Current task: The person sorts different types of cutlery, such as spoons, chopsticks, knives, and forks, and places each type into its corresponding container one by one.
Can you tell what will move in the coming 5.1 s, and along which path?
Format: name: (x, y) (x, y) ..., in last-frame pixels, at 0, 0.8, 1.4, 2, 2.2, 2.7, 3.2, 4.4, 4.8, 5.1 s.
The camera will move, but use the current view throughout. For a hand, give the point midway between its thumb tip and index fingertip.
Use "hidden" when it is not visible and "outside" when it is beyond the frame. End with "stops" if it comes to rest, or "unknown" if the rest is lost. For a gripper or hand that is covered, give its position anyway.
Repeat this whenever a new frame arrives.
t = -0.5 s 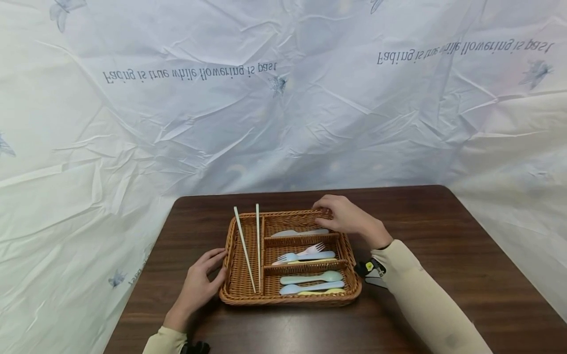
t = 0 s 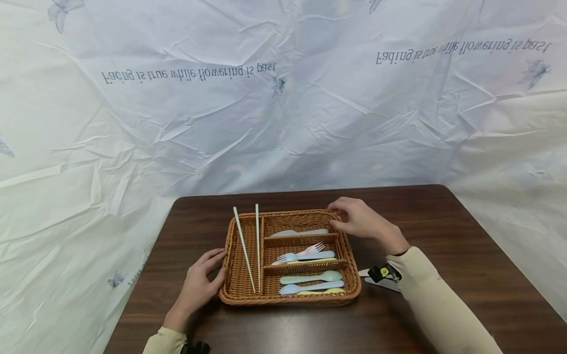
right hand: (332, 219) (351, 226) (362, 231) (375, 244) (376, 250) (376, 258) (374, 266) (373, 272) stops

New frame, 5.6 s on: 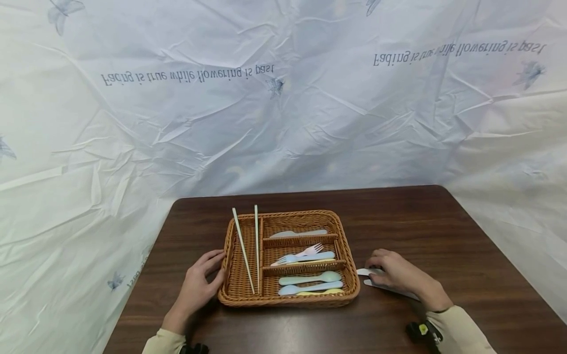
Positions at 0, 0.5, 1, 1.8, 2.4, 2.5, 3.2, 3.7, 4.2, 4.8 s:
pale green plastic knife: (388, 274) (388, 271) (388, 270) (388, 252) (382, 244) (380, 242) (362, 232) (352, 226) (344, 224) (331, 219)
right hand: (370, 276) (373, 273) (372, 271) (375, 254) (367, 245) (365, 243) (347, 234) (336, 229) (329, 226) (315, 220)

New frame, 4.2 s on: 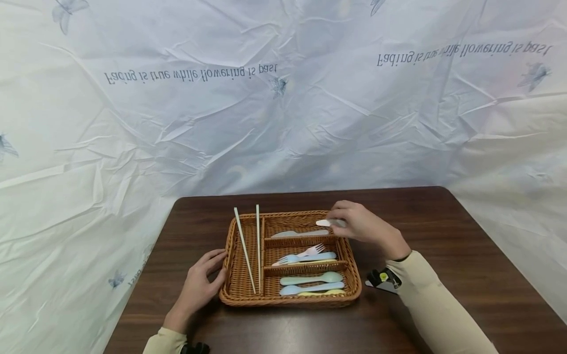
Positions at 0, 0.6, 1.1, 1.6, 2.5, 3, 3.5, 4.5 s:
pale green plastic knife: (346, 224) (333, 219) (324, 217) (316, 215) (301, 232) stops
right hand: (331, 226) (317, 221) (307, 219) (298, 218) (292, 215) (295, 216) (297, 215) (320, 223)

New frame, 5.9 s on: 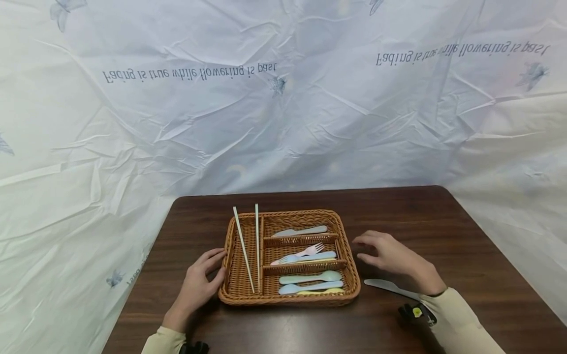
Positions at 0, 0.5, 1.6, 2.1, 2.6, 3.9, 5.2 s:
pale blue-gray plastic knife: (402, 291) (402, 291) (402, 291) (400, 290) (401, 292) (399, 285) (380, 243)
right hand: (359, 253) (365, 264) (369, 276) (370, 284) (373, 292) (374, 284) (357, 243)

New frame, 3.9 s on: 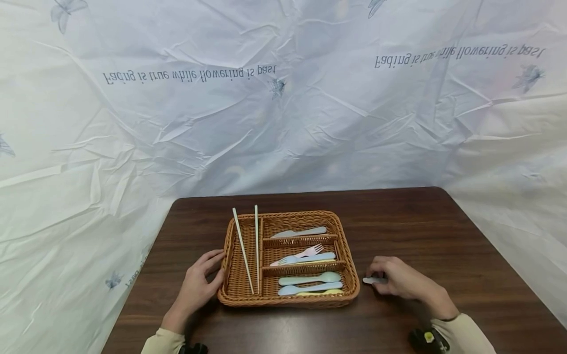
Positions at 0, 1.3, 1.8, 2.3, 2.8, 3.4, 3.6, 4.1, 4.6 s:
pale blue-gray plastic knife: (398, 286) (379, 244) (369, 232) (354, 224) (342, 217) (329, 210) (326, 209) (316, 208) (309, 208)
right hand: (373, 285) (356, 244) (347, 233) (332, 225) (320, 218) (308, 213) (304, 212) (294, 210) (286, 209)

